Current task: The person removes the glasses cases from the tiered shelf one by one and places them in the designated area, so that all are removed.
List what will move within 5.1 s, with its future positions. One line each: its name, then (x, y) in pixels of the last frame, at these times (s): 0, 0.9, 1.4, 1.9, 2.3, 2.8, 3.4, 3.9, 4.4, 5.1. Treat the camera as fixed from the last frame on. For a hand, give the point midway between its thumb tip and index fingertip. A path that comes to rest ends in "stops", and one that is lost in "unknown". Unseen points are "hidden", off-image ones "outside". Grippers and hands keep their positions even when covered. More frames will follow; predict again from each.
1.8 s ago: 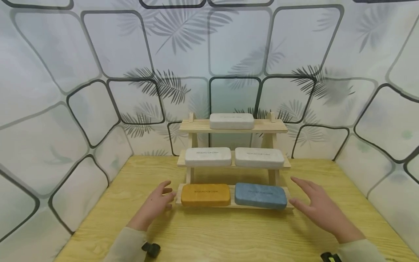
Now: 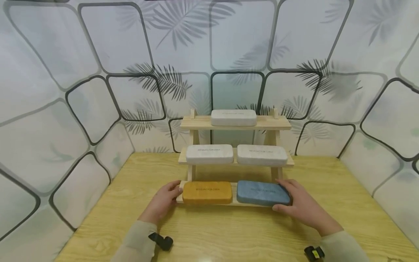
blue glasses case: (264, 194) (263, 194) (265, 194) (268, 194) (270, 195) (275, 194) (284, 192) (292, 189) (299, 187) (307, 184)
right hand: (273, 191) (271, 194) (273, 194) (275, 193) (277, 193) (282, 191) (291, 188) (299, 186) (306, 184) (314, 183)

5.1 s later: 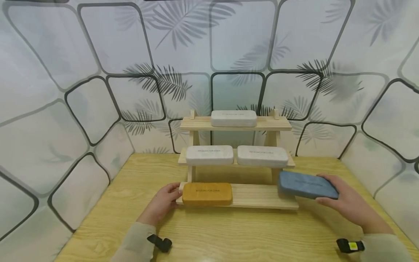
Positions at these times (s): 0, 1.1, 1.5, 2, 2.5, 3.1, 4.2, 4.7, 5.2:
blue glasses case: (308, 186) (321, 185) (316, 183) (312, 175) (311, 171) (308, 170) (302, 168) (300, 165) (301, 164)
right hand: (315, 184) (329, 184) (324, 183) (320, 175) (319, 170) (317, 170) (314, 168) (313, 167) (316, 164)

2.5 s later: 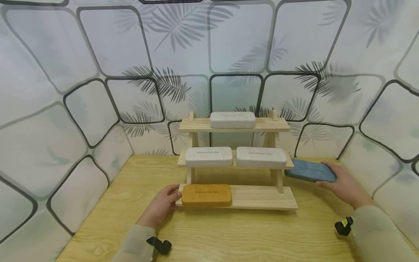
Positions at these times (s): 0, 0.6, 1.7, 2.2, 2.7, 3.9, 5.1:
blue glasses case: (310, 172) (306, 170) (301, 169) (298, 166) stops
right hand: (318, 171) (315, 171) (312, 169) (311, 167) (314, 165) (318, 164) (309, 175)

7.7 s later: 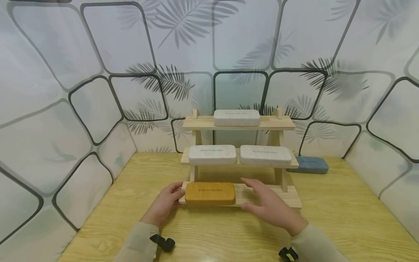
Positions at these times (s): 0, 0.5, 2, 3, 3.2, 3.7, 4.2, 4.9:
orange glasses case: (210, 193) (210, 193) (210, 193) (214, 193) (216, 193) (226, 194) (241, 192) (267, 194)
right hand: (241, 190) (232, 188) (220, 191) (223, 192) (224, 193) (233, 192) (248, 190) (274, 192)

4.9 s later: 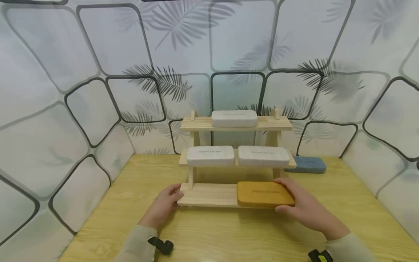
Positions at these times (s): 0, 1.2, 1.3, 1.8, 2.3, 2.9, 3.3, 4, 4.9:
orange glasses case: (266, 194) (317, 187) (319, 186) (322, 183) (315, 180) (309, 179) stops
right hand: (272, 192) (325, 186) (326, 185) (330, 182) (324, 179) (317, 178) (317, 176) (320, 174) unknown

